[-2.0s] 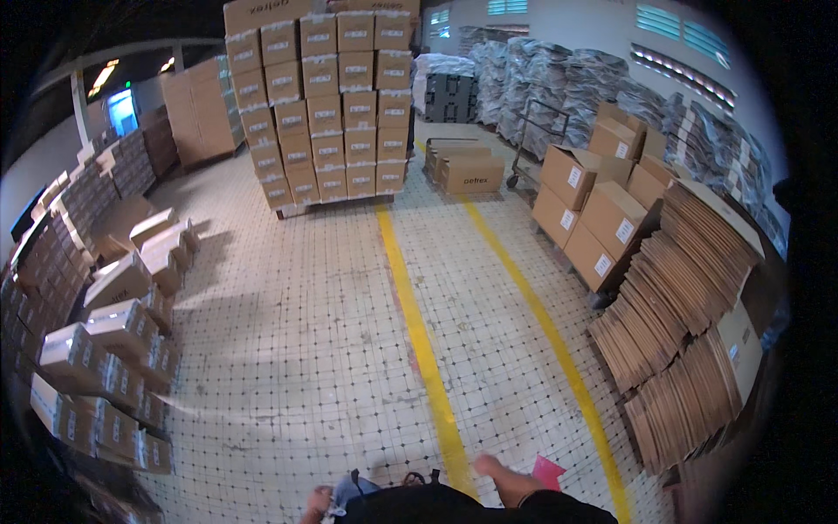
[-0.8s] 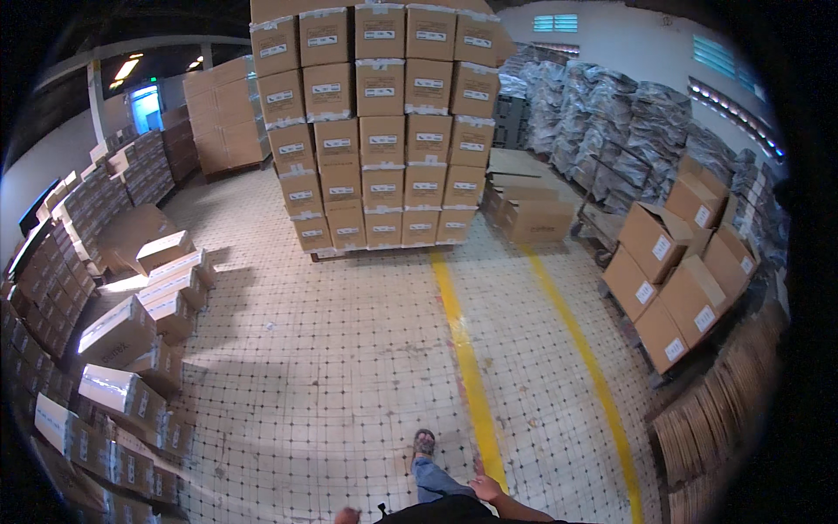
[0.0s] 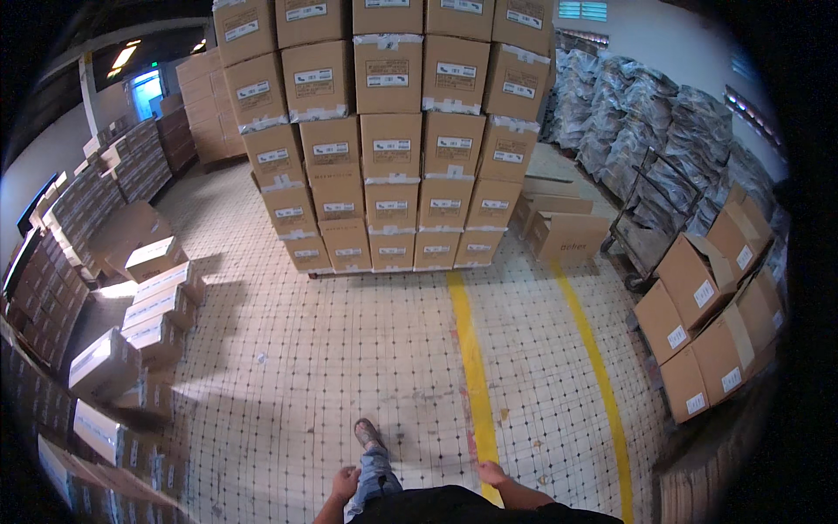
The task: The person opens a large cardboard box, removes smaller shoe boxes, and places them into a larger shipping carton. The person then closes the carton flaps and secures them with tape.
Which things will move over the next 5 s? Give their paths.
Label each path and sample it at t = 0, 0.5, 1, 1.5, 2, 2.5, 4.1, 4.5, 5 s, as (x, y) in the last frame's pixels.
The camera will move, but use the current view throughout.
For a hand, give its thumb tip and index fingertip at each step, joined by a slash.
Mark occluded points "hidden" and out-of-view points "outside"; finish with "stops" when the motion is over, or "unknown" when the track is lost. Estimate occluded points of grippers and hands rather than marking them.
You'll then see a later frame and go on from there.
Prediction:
left hand: (359, 471)/(354, 469) (326, 418)/(322, 418) (367, 252)/(363, 235) (393, 106)/(386, 84) (386, 110)/(380, 88) (389, 112)/(379, 91) (397, 331)/(396, 332) (456, 298)/(449, 298) (471, 284)/(465, 286)
right hand: (472, 467)/(476, 472) (451, 438)/(465, 425) (457, 420)/(463, 421) (478, 375)/(478, 378) (487, 373)/(488, 379) (479, 376)/(478, 383) (478, 381)/(481, 383) (514, 347)/(517, 350) (521, 339)/(523, 344)

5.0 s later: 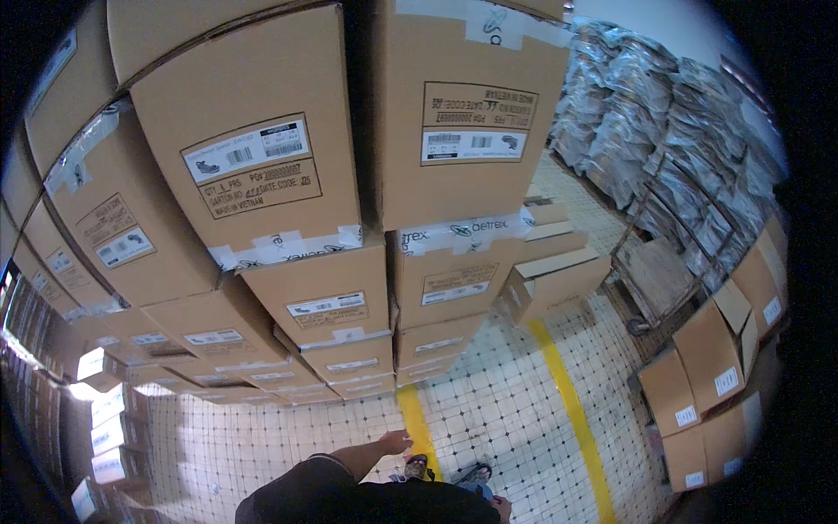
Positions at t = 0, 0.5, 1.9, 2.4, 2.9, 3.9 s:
left hand: (415, 444)/(410, 437) (395, 480)/(385, 476) (503, 355)/(494, 353) (468, 412)/(456, 413) (514, 342)/(504, 344) (497, 152)/(485, 144)
right hand: (488, 497)/(491, 496) (521, 467)/(524, 464) (578, 407)/(579, 410) (584, 382)/(584, 388) (579, 379)/(579, 385) (508, 70)/(499, 67)

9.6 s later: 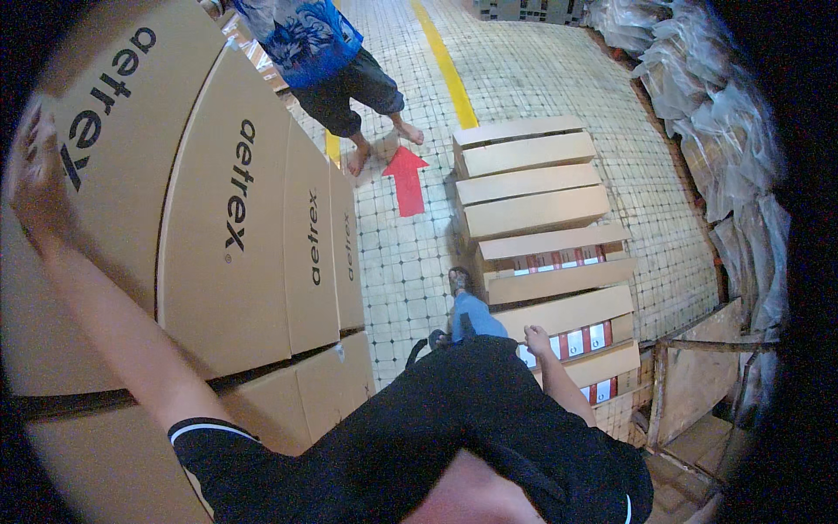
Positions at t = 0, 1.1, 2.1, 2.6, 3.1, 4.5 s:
right hand: (524, 328)/(527, 330) (524, 336)/(531, 335) (525, 346)/(528, 349) (523, 351)/(531, 344) (509, 371)/(513, 374) (509, 379)/(512, 380)

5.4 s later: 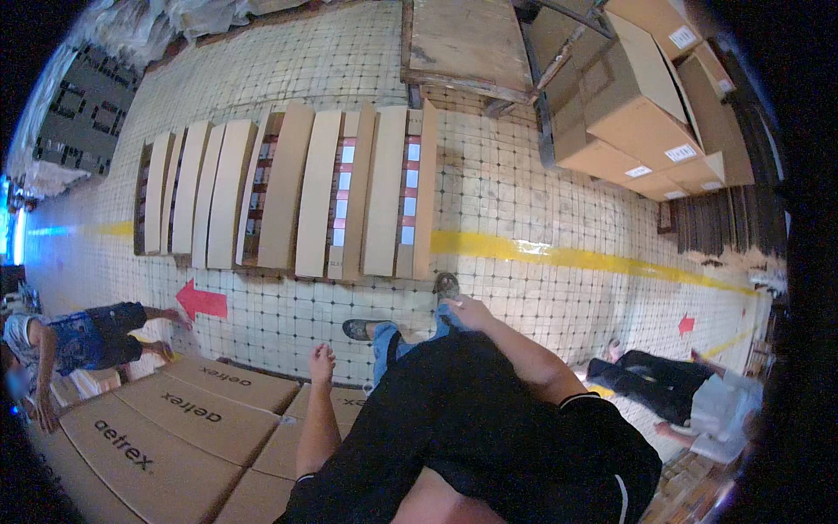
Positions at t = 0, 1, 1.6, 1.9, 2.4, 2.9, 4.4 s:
cardboard carton of shoe boxes: (402, 193) (402, 206) (399, 208) (399, 210) (410, 184) (413, 175) (408, 195)
left hand: (327, 347)/(329, 346) (388, 277)/(372, 262) (356, 267)/(351, 267) (360, 267)/(356, 264) (369, 154)/(362, 149) (369, 134)/(361, 129) (398, 222)/(398, 215)
right hand: (450, 309)/(450, 299) (413, 282)/(416, 268) (418, 278)/(419, 260) (424, 276)/(435, 250) (454, 160)/(464, 154) (457, 141)/(466, 135) (424, 232)/(430, 213)

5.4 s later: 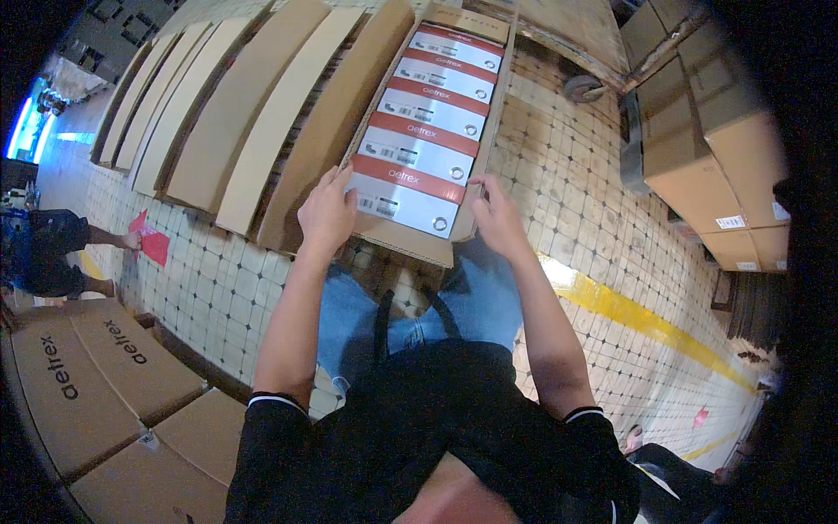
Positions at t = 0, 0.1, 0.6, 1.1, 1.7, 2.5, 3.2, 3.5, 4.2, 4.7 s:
cardboard carton of shoe boxes: (427, 138) (424, 142) (404, 167) (412, 154) (410, 144) (420, 134) (423, 114) (435, 105) (369, 122) (369, 122)
cardboard carton of shoe boxes: (308, 124) (308, 124) (308, 124) (308, 124) (308, 124) (308, 124) (308, 124) (308, 124) (350, 126) (352, 127)
left hand: (347, 194)/(347, 174) (335, 189)/(341, 172) (311, 222)/(319, 210) (320, 204)/(333, 181) (328, 203)/(336, 188) (312, 211)/(322, 199) (313, 214)/(322, 204) (318, 245)/(319, 223) (274, 236)/(266, 194) (224, 200)/(223, 183)
right hand: (475, 198)/(474, 184) (475, 197)/(473, 187) (446, 241)/(444, 231) (446, 241)/(443, 225) (467, 141)/(475, 121) (490, 18)/(479, 27) outside (325, 92)/(322, 99) (242, 254)/(246, 222) (313, 234)/(340, 212)

